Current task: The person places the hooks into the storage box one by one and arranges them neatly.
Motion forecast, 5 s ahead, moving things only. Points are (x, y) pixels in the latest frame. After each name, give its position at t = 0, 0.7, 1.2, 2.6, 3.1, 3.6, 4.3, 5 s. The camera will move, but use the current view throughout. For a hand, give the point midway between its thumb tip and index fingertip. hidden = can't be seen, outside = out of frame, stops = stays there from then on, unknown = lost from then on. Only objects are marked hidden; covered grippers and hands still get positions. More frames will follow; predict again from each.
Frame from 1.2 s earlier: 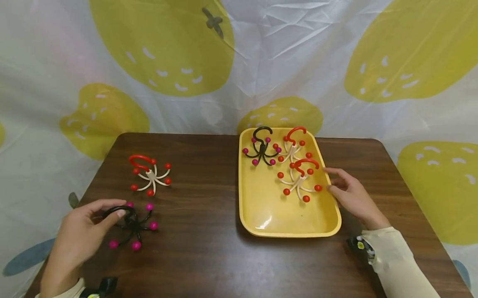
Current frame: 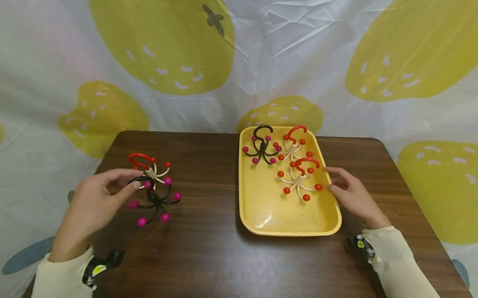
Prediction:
black claw hook with pink balls: (155, 198) (170, 185) (185, 178) (234, 170) (247, 170) (259, 172) (262, 173) (262, 175)
left hand: (151, 176) (168, 161) (186, 155) (241, 146) (257, 147) (270, 149) (273, 153) (271, 155)

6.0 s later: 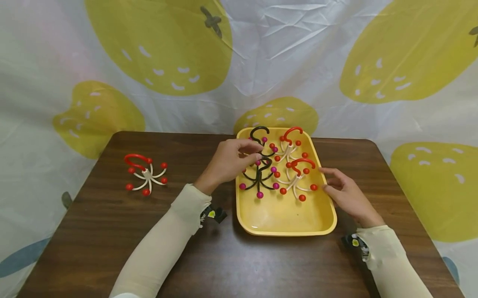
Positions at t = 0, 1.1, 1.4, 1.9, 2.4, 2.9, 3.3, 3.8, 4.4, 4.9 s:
left hand: (263, 152) (223, 145) (211, 145) (190, 143) (169, 142) (148, 143) (145, 149) (149, 153) stops

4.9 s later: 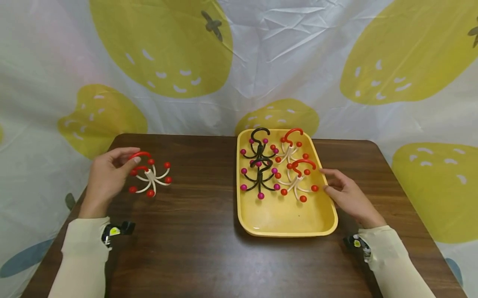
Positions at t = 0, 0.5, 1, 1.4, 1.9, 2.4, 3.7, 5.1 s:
white and red claw hook: (150, 174) (158, 174) (170, 177) (182, 178) (203, 183) (224, 188) (273, 198) (300, 208)
left hand: (149, 153) (158, 152) (169, 152) (182, 153) (203, 158) (226, 163) (281, 175) (311, 189)

